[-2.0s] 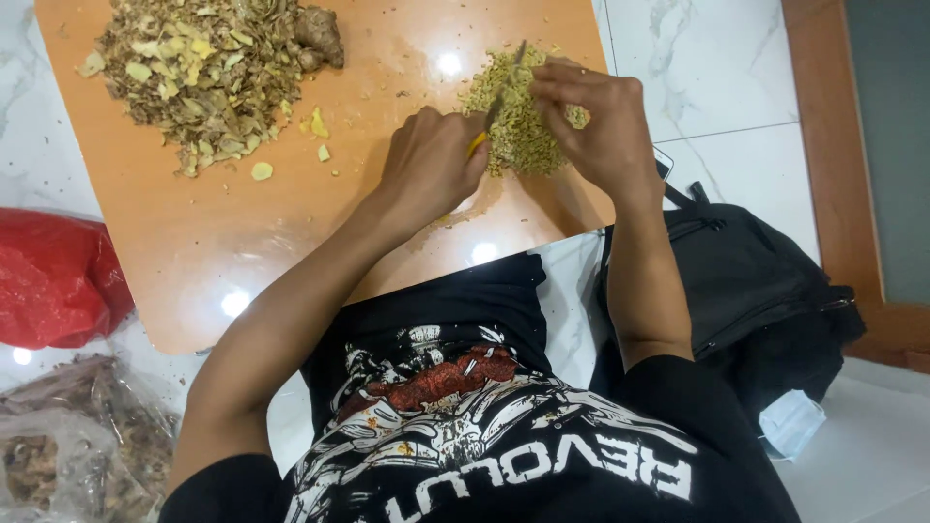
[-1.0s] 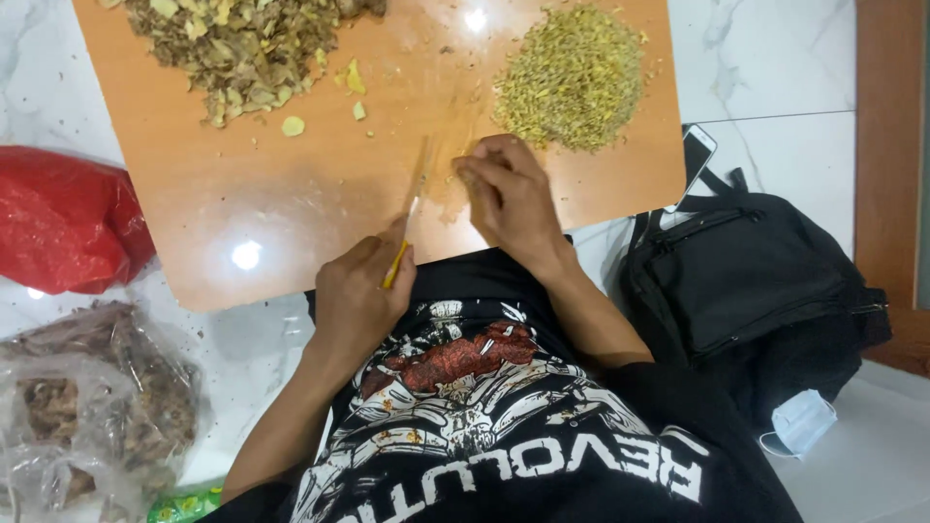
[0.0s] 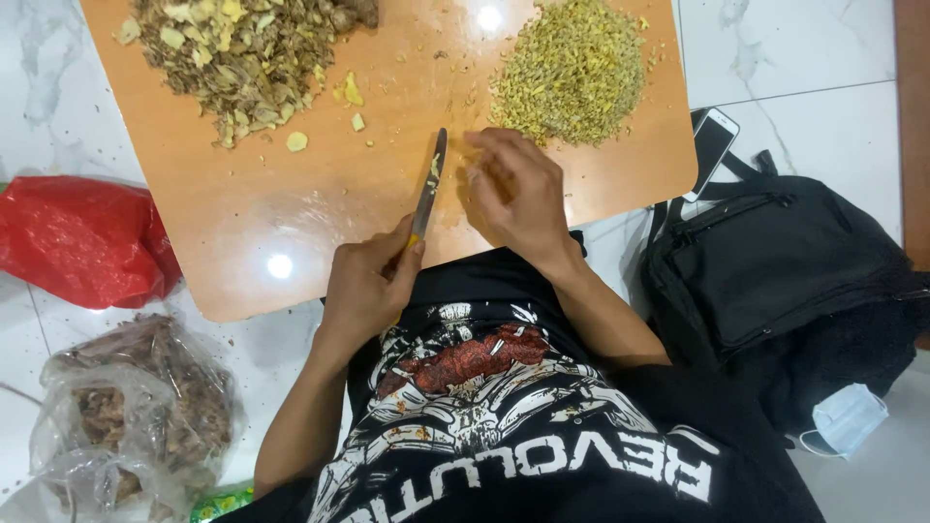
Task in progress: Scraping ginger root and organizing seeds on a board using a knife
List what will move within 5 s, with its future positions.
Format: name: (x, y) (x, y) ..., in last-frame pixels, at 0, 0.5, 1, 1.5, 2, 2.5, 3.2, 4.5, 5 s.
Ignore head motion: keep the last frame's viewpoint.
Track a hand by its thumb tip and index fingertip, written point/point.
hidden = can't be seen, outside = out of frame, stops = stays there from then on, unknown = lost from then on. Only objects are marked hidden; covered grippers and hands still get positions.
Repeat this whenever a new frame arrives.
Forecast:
yellow-handled knife: (418, 225) (481, 202) (329, 223) (297, 217) (311, 218) (316, 213) (320, 214) (279, 216) (389, 237)
round ginger slice: (296, 141) (296, 141) (296, 141) (296, 141) (296, 141) (296, 141) (296, 141) hidden (425, 179)
left hand: (419, 249)/(421, 226) (480, 228)/(491, 191) (330, 259)/(318, 218) (311, 249)/(290, 217) (319, 250)/(302, 218) (324, 249)/(305, 213) (325, 247)/(309, 211) (294, 235)/(292, 236) (391, 255)/(377, 264)
right hand: (473, 171)/(463, 143) (563, 101)/(578, 41) (597, 30)/(589, 36) (386, 297)/(361, 219) (457, 235)/(452, 138) (636, 40)/outside outside (322, 159)/(319, 152) (429, 193)/(425, 194)

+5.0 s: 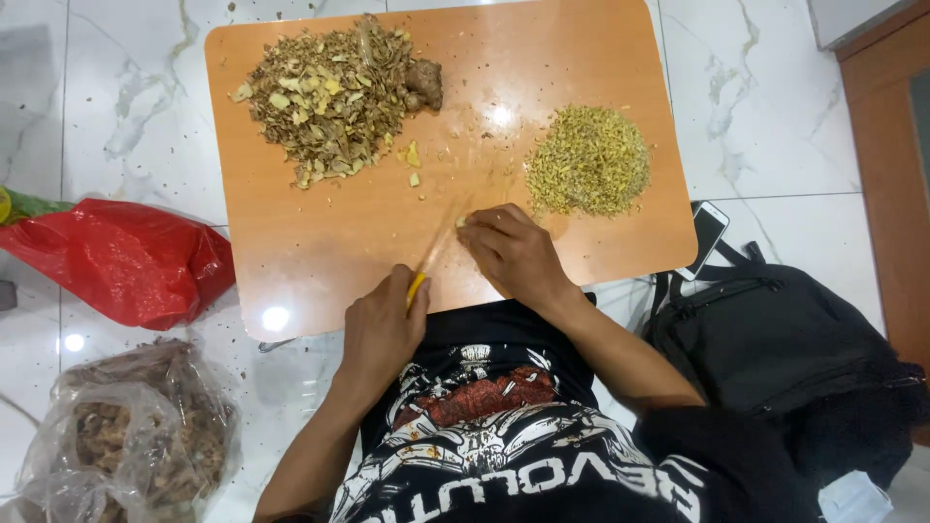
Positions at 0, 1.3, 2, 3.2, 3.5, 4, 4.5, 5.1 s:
yellow-handled knife: (426, 267) (448, 253) (450, 262) (459, 247) stops
round ginger slice: (462, 221) (475, 219) (476, 218) (482, 211) (486, 205) (475, 199) stops
left hand: (426, 283)/(413, 290) (444, 273)/(428, 287) (446, 277)/(432, 299) (453, 264)/(441, 284) stops
right hand: (464, 232)/(461, 233) (474, 233)/(472, 232) (474, 230)/(473, 233) (477, 236)/(472, 228) (484, 231)/(478, 211) stops

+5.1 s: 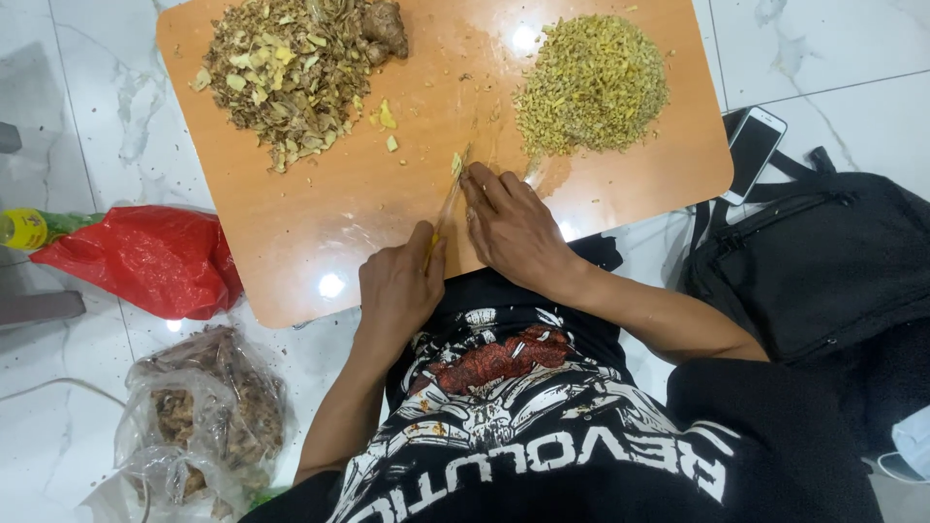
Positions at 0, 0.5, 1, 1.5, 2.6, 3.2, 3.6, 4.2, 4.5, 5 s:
yellow-handled knife: (442, 221) (411, 235) (433, 243) (444, 242) (453, 238) (458, 240) (457, 239) (452, 238) (454, 237) (375, 233)
round ginger slice: (458, 166) (440, 158) (462, 186) (468, 192) (472, 190) (476, 187) (475, 184) (471, 184) (471, 185) (464, 192)
left hand: (442, 241)/(427, 258) (416, 244)/(408, 266) (436, 257)/(422, 277) (442, 258)/(432, 286) (446, 258)/(434, 289) (455, 262)/(439, 289) (454, 259)/(439, 284) (452, 257)/(437, 282) (454, 259)/(438, 273) (376, 239)/(363, 261)
right hand: (471, 207)/(461, 178) (456, 181)/(447, 176) (465, 194)/(464, 190) (474, 196)/(490, 201) (480, 201)/(498, 207) (482, 194)/(508, 214) (482, 197)/(509, 216) (481, 194)/(510, 216) (478, 194)/(504, 210) (460, 196)/(446, 172)

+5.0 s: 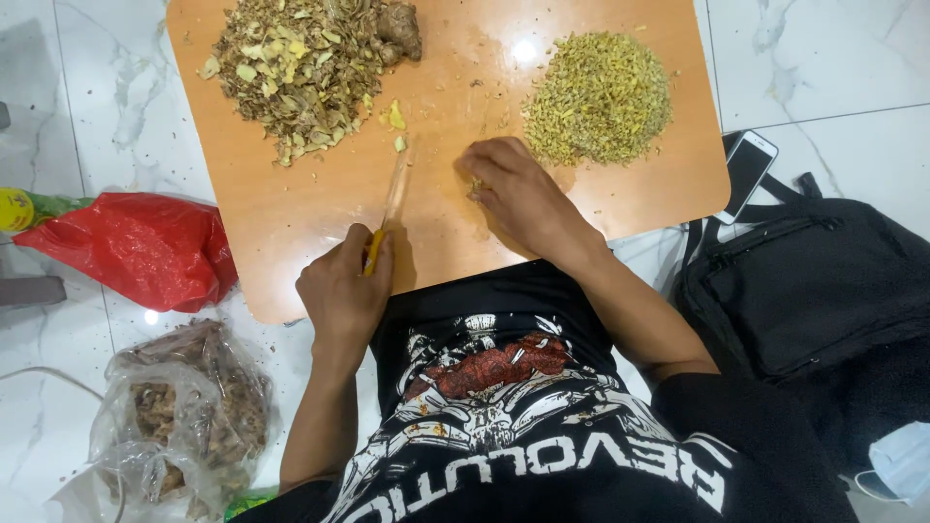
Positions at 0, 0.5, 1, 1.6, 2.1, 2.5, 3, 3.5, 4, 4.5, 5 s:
yellow-handled knife: (384, 225) (405, 233) (469, 236) (557, 172) (454, 214) (356, 203) (342, 189) (336, 217) (417, 242) (435, 239) (438, 233)
round ginger slice: (475, 189) (477, 186) (478, 166) hidden hidden hidden hidden hidden hidden hidden hidden
irregular yellow ginger slice: (395, 116) (395, 116) (395, 116) (395, 116) (395, 116) (395, 116) (395, 116) (426, 154) (461, 196) stops
left hand: (384, 232)/(370, 253) (412, 242)/(394, 261) (480, 245)/(463, 268) (561, 174)/(536, 196) (448, 232)/(441, 217) (354, 219)/(348, 218) (342, 201)/(332, 201) (336, 228)/(339, 232) (404, 270)/(406, 240) (417, 265)/(420, 238) (418, 264)/(427, 235)
right hand: (471, 193)/(458, 168) (498, 207)/(491, 167) (488, 188)/(473, 177) (610, 127)/(556, 98) (664, 60)/(658, 43) (646, 55)/(634, 41) (478, 90)/(465, 82) (404, 130)/(405, 121) (469, 206)/(462, 191) (463, 203)/(461, 201) (464, 202)/(462, 201)

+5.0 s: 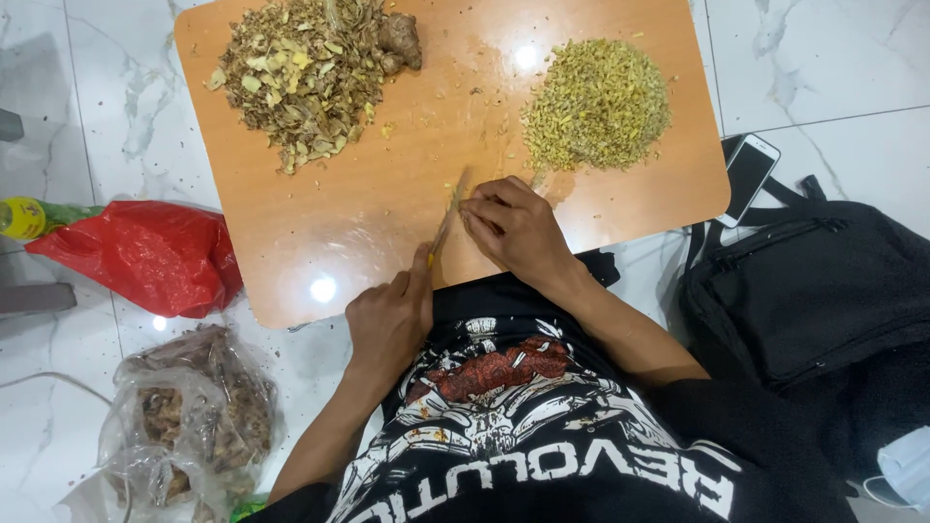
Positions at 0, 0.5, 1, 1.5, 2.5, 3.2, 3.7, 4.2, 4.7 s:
yellow-handled knife: (439, 243) (437, 255) (443, 245) (452, 241) (455, 256) (461, 243) (464, 245) (466, 248) (472, 241)
irregular yellow ginger slice: (459, 199) (462, 205) (460, 204) (467, 200) (474, 207) (473, 210) (477, 210) (479, 212) (484, 204)
left hand: (419, 274)/(428, 245) (416, 288)/(427, 255) (421, 277)/(431, 246) (434, 271)/(443, 238) (433, 294)/(446, 260) (444, 276)/(453, 243) (443, 278)/(455, 245) (446, 282)/(454, 251) (453, 278)/(461, 247)
right hand: (465, 212)/(463, 210) (467, 210)/(465, 209) (469, 211)/(465, 208) (474, 210)/(471, 209) (481, 212)/(479, 210) (483, 216)/(481, 214) (486, 216)/(482, 213) (490, 214)/(483, 214) (490, 211)/(514, 214)

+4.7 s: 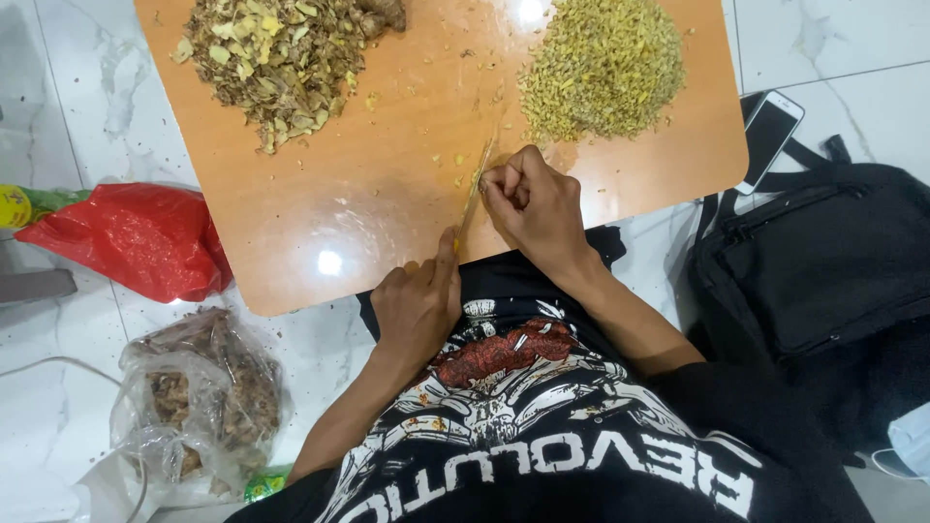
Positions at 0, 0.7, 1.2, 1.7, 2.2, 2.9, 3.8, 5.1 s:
yellow-handled knife: (465, 219) (465, 224) (420, 222) (416, 232) (393, 242) (408, 225) (440, 233) (449, 226)
irregular yellow ginger slice: (477, 179) (479, 177) (465, 178) (440, 192) (450, 183) (463, 172) stops
left hand: (446, 260)/(453, 227) (443, 263)/(452, 226) (414, 253)/(412, 224) (399, 253)/(415, 227) (367, 261)/(378, 241) (402, 257)/(401, 226) (431, 260)/(433, 229) (442, 255)/(442, 221)
right hand: (483, 185)/(509, 189) (491, 181)/(515, 177) (466, 186)/(459, 160) (460, 176)/(447, 174) (448, 192)/(438, 163) (466, 190)/(460, 167) (470, 178)/(465, 175) (473, 178)/(464, 175)

